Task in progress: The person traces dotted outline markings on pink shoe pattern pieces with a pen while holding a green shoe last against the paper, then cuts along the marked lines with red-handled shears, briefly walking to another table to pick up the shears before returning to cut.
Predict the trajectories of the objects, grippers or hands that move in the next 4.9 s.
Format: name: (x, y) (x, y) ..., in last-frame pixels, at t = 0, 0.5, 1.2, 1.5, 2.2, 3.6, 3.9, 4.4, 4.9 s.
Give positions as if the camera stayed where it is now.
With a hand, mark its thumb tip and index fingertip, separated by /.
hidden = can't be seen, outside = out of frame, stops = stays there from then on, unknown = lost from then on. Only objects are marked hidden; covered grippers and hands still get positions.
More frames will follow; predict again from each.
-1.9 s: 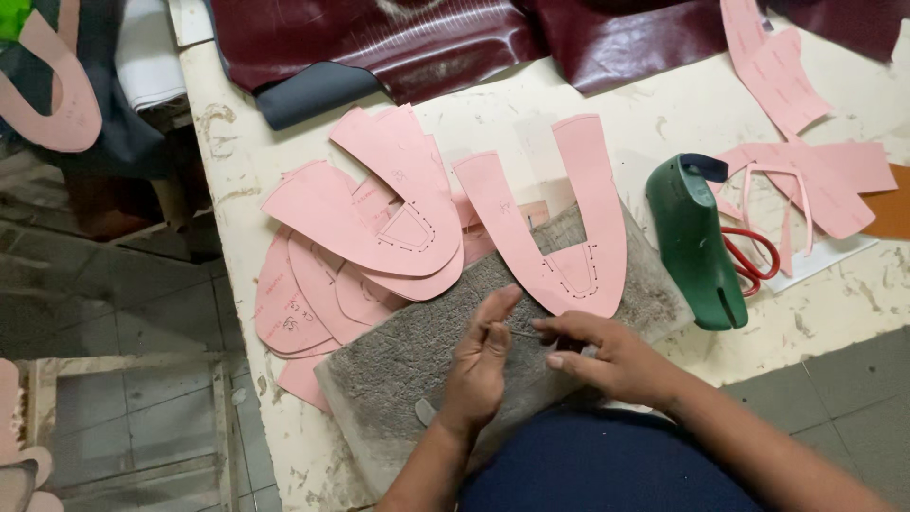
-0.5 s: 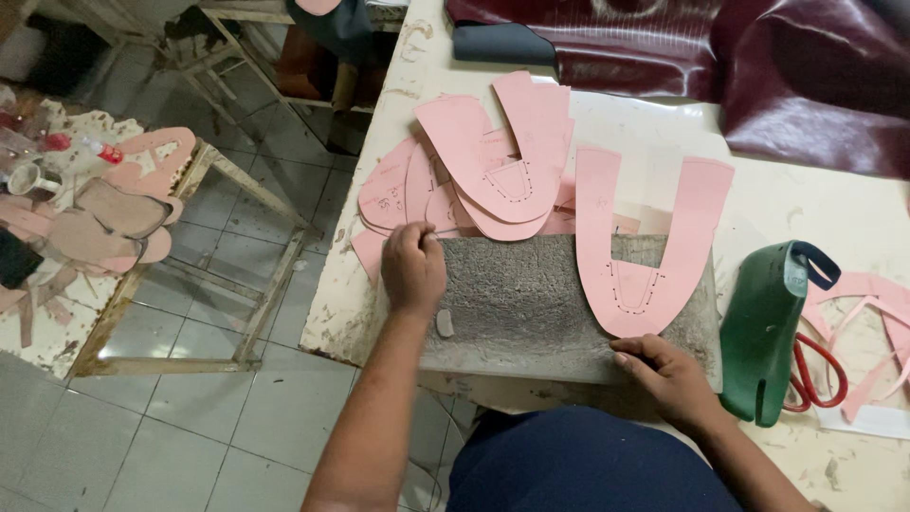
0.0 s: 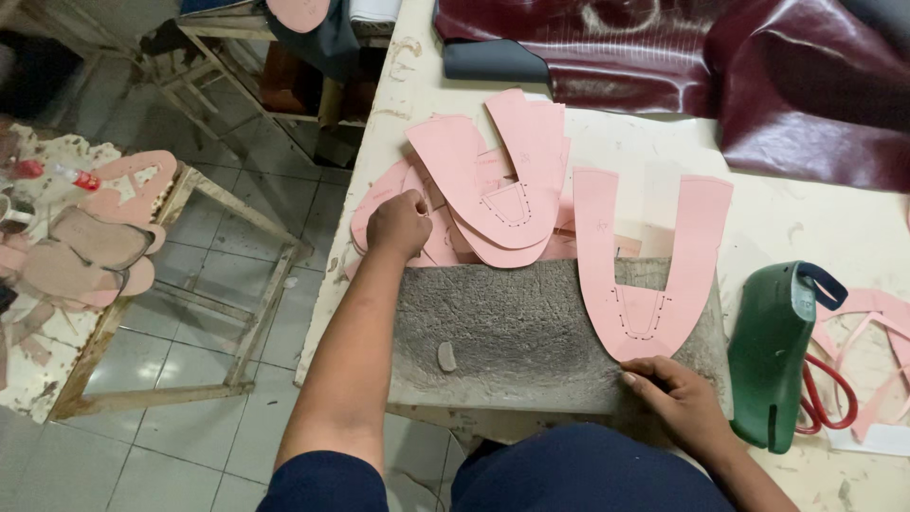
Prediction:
left hand: (425, 214)/(428, 207) (445, 250)/(443, 235) (508, 463)/(505, 447) (432, 455)/(432, 448) (214, 448)/(201, 419) outside outside outside outside
right hand: (625, 378)/(620, 365) (632, 377)/(627, 370) (480, 368)/(452, 324) (478, 368)/(449, 320) (212, 391)/(178, 387) (86, 305)/(104, 286) outside outside/(4, 153) outside

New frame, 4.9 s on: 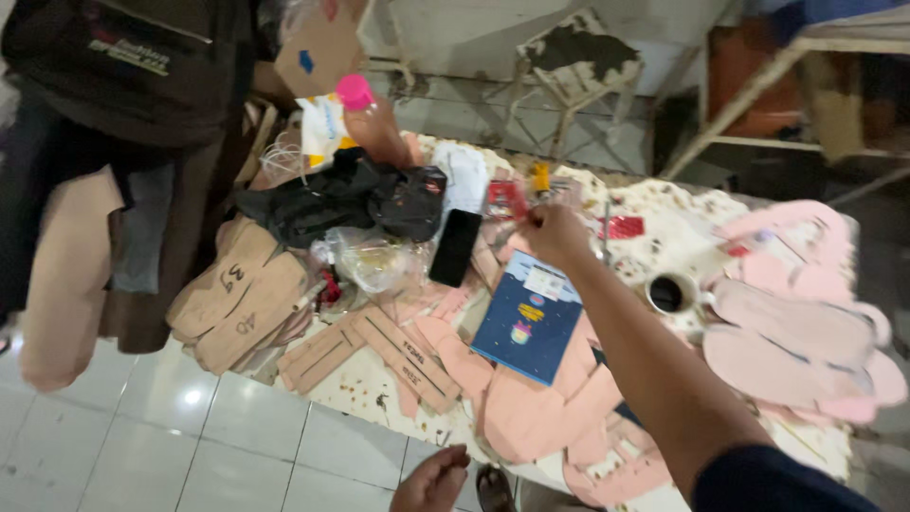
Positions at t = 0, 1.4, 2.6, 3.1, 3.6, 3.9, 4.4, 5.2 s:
red utility knife: (520, 208) outside outside outside outside outside outside outside
left hand: (462, 442)/(467, 430) outside outside outside outside outside outside outside
right hand: (508, 224)/(522, 221) outside outside outside outside outside outside outside

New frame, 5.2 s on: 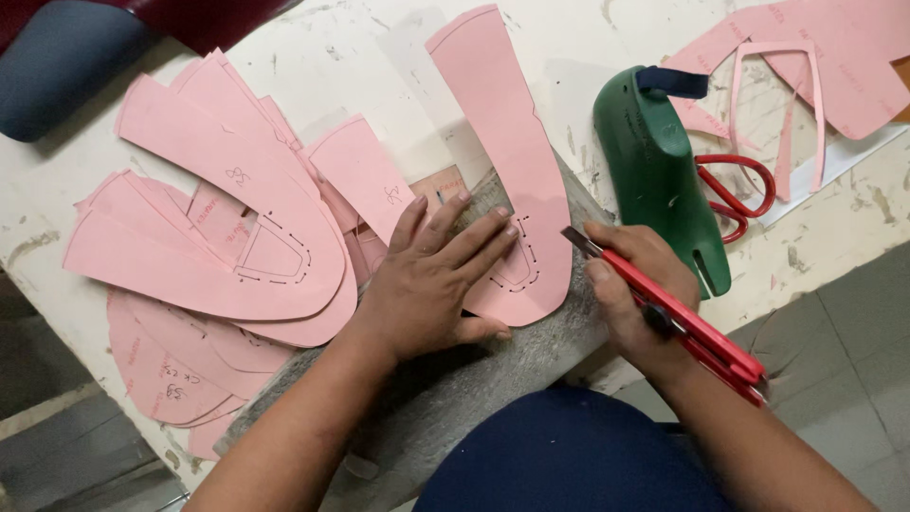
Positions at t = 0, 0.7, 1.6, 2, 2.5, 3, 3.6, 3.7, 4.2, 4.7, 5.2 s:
pink U-shaped shoe pattern piece: (509, 256) (486, 229) (527, 192) (527, 191) (526, 201) stops
red utility knife: (668, 309) (660, 290) (656, 237) (644, 240) (629, 254) (626, 250) (611, 255) (605, 261) (596, 268) stops
left hand: (509, 342)/(511, 227) (469, 318)/(473, 238) (525, 231)/(515, 165) (514, 211)/(517, 171) (514, 210)/(518, 167) (517, 210)/(515, 168) (522, 208)/(517, 170) (523, 207)/(518, 169) (525, 205)/(522, 173) stops
right hand: (594, 267)/(595, 228) (593, 255)/(581, 222) (589, 195)/(588, 164) (577, 200)/(580, 171) (567, 210)/(570, 184) (563, 204)/(566, 182) (555, 205)/(561, 183) (551, 207)/(559, 186) (554, 209)/(560, 187) (557, 210)/(567, 189) (558, 211)/(568, 191)

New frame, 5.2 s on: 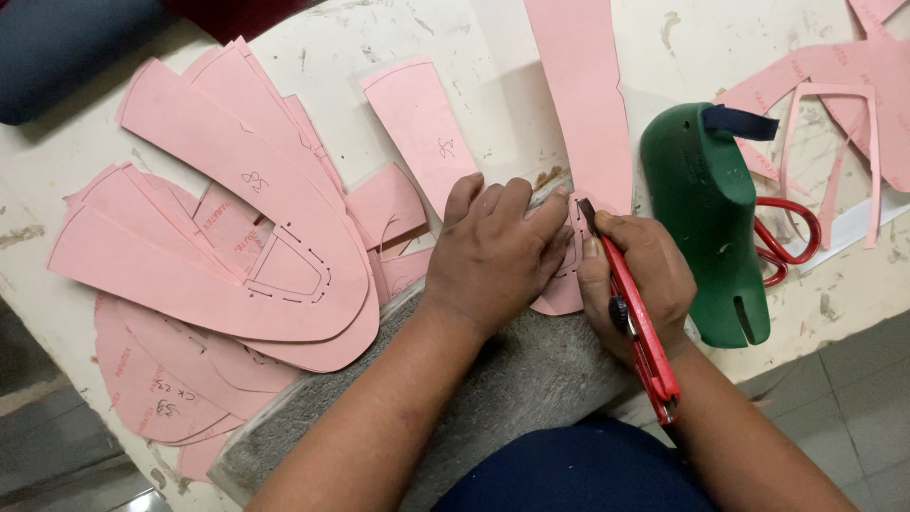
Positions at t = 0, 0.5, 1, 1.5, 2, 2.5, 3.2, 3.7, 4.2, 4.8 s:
red utility knife: (630, 306) (629, 307) (628, 309) (626, 315) (627, 316) (627, 317) (623, 322) (676, 320) (659, 298) (640, 301)
right hand: (591, 241)/(606, 222) (591, 242)/(605, 222) (592, 246)/(604, 223) (593, 250)/(604, 227) (596, 252)/(604, 230) (596, 251)/(606, 231) (595, 259)/(605, 237) (611, 249)/(621, 226) (600, 237)/(615, 215) (594, 238)/(608, 218)

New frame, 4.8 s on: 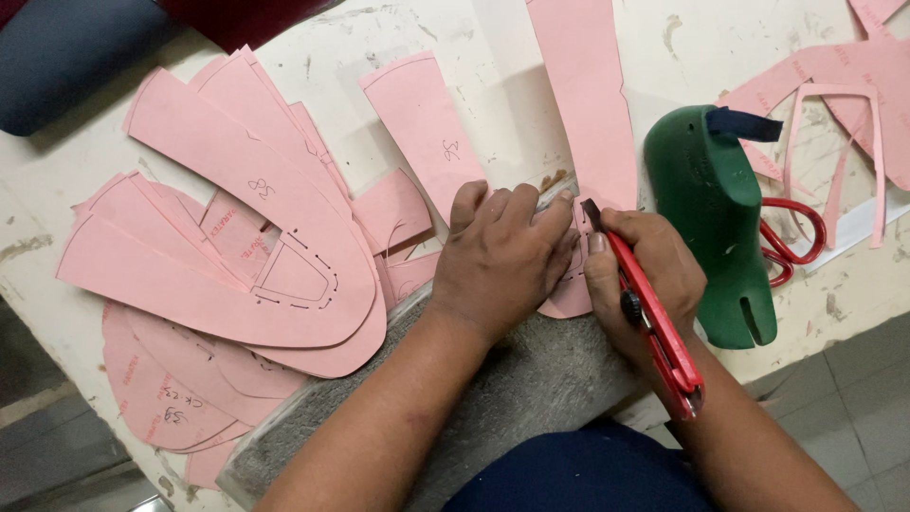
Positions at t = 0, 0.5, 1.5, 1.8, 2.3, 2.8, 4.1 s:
red utility knife: (646, 303) (634, 310) (634, 320) (639, 327) (667, 304) (655, 303) (670, 310)
left hand: (567, 234)/(563, 205) (569, 234)/(563, 208) (569, 234)/(564, 203) (569, 238)/(560, 203) (568, 234)/(549, 219) stops
right hand: (598, 241)/(612, 221) (599, 247)/(610, 229) (601, 256)/(611, 236) (600, 261)/(613, 240) (609, 244)/(619, 218) (601, 244)/(610, 219) (613, 253)/(620, 231)

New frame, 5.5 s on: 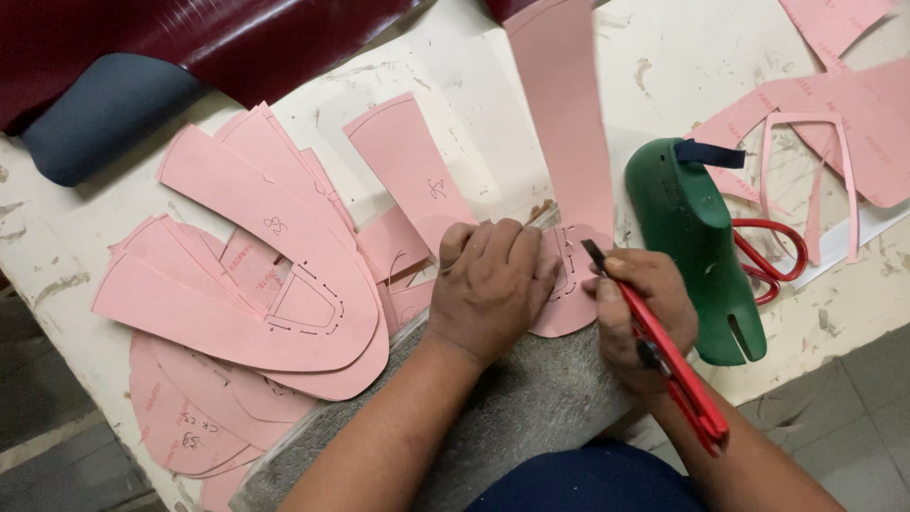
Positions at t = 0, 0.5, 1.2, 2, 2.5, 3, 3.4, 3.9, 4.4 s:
pink U-shaped shoe pattern piece: (559, 260) (556, 264) (552, 262) (564, 212) (559, 241) (554, 242) (555, 241) (552, 243) (565, 248)
red utility knife: (658, 341) (591, 255) (628, 267) (908, 356) (686, 336) (681, 308) (691, 297) (684, 297) (776, 375)
left hand: (551, 254)/(534, 241) (551, 259)/(537, 236) (543, 262)/(525, 235) (501, 276)/(473, 234) (533, 284)/(528, 258) (527, 269)/(522, 268) (531, 272)/(527, 258) (520, 256)/(513, 252) (502, 226)/(496, 194)
right hand: (611, 284)/(616, 263) (593, 279)/(604, 257) (612, 285)/(623, 277) (805, 323)/(776, 301) (597, 307)/(599, 267) (593, 274)/(596, 240) (617, 267)/(600, 233) (616, 269)/(599, 235) (667, 308)/(657, 270)

